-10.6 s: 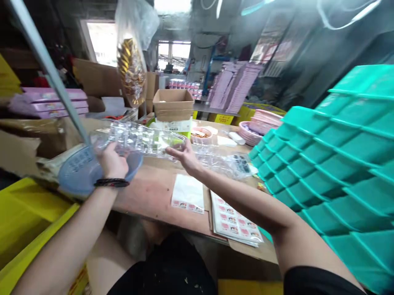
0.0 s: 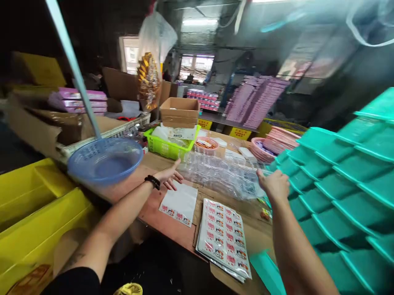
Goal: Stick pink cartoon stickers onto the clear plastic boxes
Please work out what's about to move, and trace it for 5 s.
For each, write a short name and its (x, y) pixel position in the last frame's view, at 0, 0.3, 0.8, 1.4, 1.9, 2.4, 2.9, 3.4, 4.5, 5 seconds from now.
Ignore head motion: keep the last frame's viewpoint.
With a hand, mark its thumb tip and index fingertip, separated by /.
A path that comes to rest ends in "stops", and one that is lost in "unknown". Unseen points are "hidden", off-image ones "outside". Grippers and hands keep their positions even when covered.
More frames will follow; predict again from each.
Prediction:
small clear plastic box: hidden hidden hidden hidden outside (98, 192) (156, 204) (178, 230) (180, 192) (182, 184)
nearly empty white sticker sheet: (179, 202) (179, 202) (179, 202) (179, 202) (179, 202) (179, 202) (179, 202) (179, 202) (206, 187) (188, 221)
left hand: (179, 160)/(182, 180) (77, 171)/(79, 183) outside outside outside (84, 188)/(100, 183) (147, 199)/(155, 192) (168, 226)/(173, 214) (178, 187)/(177, 189) (188, 198)/(190, 199)
right hand: (257, 167)/(270, 170) (143, 164)/(141, 151) (6, 243)/(14, 243) (26, 281)/(25, 272) outside (91, 206)/(105, 187) (167, 204)/(166, 194) (180, 229)/(187, 219) (217, 186)/(214, 189) (195, 202)/(196, 205)

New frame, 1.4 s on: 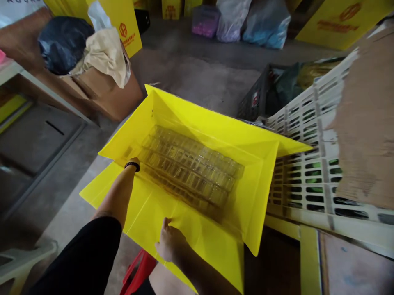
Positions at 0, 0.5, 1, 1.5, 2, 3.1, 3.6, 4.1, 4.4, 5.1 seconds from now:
left hand: (146, 161)/(143, 159) (164, 208)/(173, 206) unknown
right hand: (160, 244)/(167, 219) (163, 252)/(197, 218) unknown

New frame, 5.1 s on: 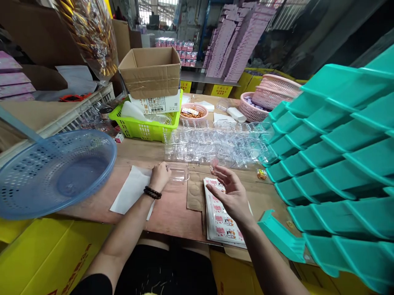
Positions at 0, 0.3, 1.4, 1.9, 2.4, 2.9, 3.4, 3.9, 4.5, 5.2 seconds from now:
small clear plastic box: (178, 174) (186, 182) (177, 187) (176, 188) (176, 187) (178, 185) (182, 175) stops
nearly empty white sticker sheet: (133, 193) (133, 193) (133, 193) (133, 193) (133, 193) (133, 193) (133, 193) (142, 181) (157, 218) (151, 230)
pink cartoon sticker: (213, 169) (204, 175) (180, 187) (179, 188) (179, 188) (179, 185) hidden hidden hidden hidden
pink cartoon sticker: hidden hidden hidden hidden hidden hidden hidden hidden (167, 194) (180, 196)
left hand: (169, 168)/(170, 168) (175, 184)/(172, 172) (172, 180)/(177, 177) (171, 181)/(176, 178) (177, 185)/(176, 178) (172, 186)/(171, 172) (137, 174)/(143, 177) (149, 177)/(151, 178) (162, 196)/(163, 193) (163, 192)/(157, 196)
right hand: (206, 182)/(213, 166) (199, 175)/(220, 153) (180, 187)/(187, 193) (181, 190)/(184, 193) (180, 190)/(184, 192) (180, 195)/(182, 174) (161, 173)/(163, 167) (153, 182)/(156, 176) (169, 196)/(172, 199) (183, 191)/(180, 191)

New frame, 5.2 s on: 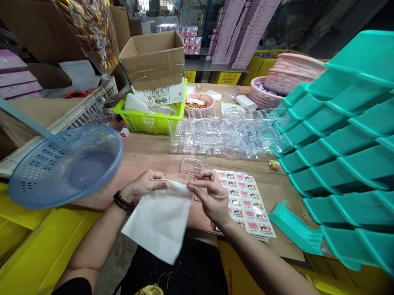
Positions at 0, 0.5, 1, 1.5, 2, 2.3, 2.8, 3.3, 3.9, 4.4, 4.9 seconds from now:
nearly empty white sticker sheet: (160, 220) (130, 154) stops
small clear plastic box: hidden hidden (177, 142) (178, 140) (175, 141) (172, 139) (170, 144) (175, 162) (172, 166) (172, 165) (166, 162)
pink cartoon sticker: (188, 187) hidden hidden hidden hidden hidden hidden (178, 162) (172, 162) (172, 162) (168, 162)
left hand: (170, 184)/(164, 187) (172, 139)/(169, 140) (179, 133)/(176, 138) (179, 131)/(176, 135) (164, 124)/(166, 132) (151, 124)/(157, 129) (153, 137)/(165, 139) (165, 154)/(170, 153) (163, 155)/(170, 156) (163, 155)/(170, 157) (165, 156)/(162, 159)
right hand: (191, 182)/(188, 182) (194, 162)/(205, 133) (182, 143)/(180, 119) (181, 143)/(182, 119) (181, 142)/(187, 118) (182, 142)/(183, 117) (175, 152)/(195, 114) (177, 163)/(182, 167) (169, 160)/(176, 162) (169, 160)/(176, 162) (177, 165)/(182, 148)

